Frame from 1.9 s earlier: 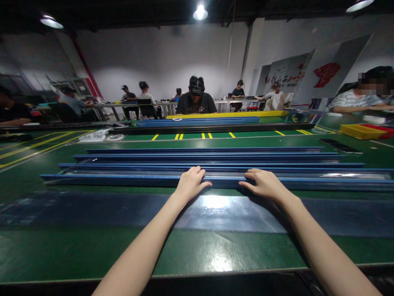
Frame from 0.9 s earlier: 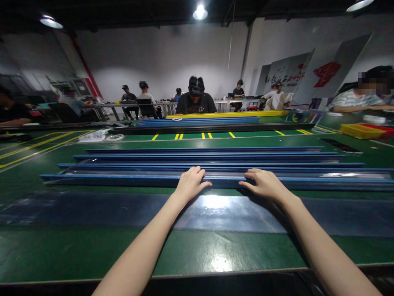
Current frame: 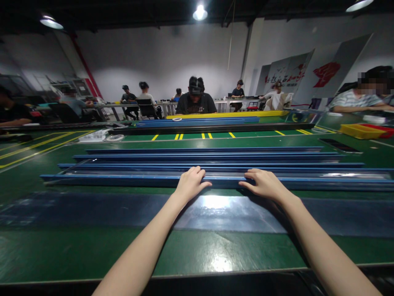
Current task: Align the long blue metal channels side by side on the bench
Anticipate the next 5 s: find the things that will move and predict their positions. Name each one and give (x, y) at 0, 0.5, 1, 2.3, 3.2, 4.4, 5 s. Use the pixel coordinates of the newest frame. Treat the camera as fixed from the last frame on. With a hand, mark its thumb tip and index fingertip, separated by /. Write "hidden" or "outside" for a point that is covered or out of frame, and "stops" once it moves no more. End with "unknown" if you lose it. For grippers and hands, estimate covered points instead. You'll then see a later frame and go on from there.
right hand: (240, 181)/(245, 182) (241, 182)/(245, 182) (240, 182)/(245, 182) (241, 181)/(245, 182) (241, 182)/(245, 182) (226, 184)/(231, 181) (217, 182)/(223, 184)

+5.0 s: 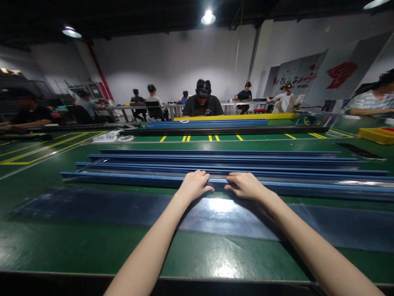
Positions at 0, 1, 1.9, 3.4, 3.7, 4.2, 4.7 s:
long blue metal channel: (228, 182) (242, 182) stops
right hand: (225, 186)/(231, 187) (245, 186)/(250, 188) stops

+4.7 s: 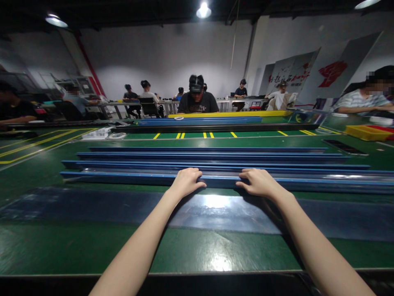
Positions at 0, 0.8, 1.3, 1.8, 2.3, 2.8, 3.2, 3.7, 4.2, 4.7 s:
right hand: (237, 182)/(241, 183) (237, 182)/(242, 183) (236, 182)/(242, 183) (237, 182)/(241, 183) (236, 182)/(242, 183) (236, 182)/(242, 183) (234, 184)/(241, 183) (224, 182)/(225, 182) stops

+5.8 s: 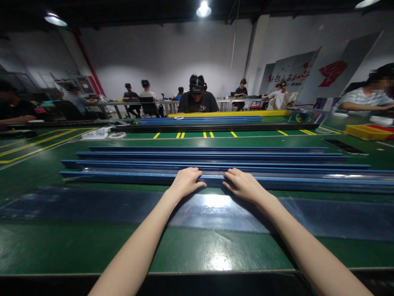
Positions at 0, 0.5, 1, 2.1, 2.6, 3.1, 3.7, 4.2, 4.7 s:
long blue metal channel: (234, 178) (234, 178) (234, 178) (240, 178) (248, 177) stops
right hand: (224, 182)/(225, 181) (224, 182)/(226, 181) (223, 183)/(226, 181) (238, 179)/(240, 182) (243, 179)/(247, 181) (227, 181)/(231, 180) stops

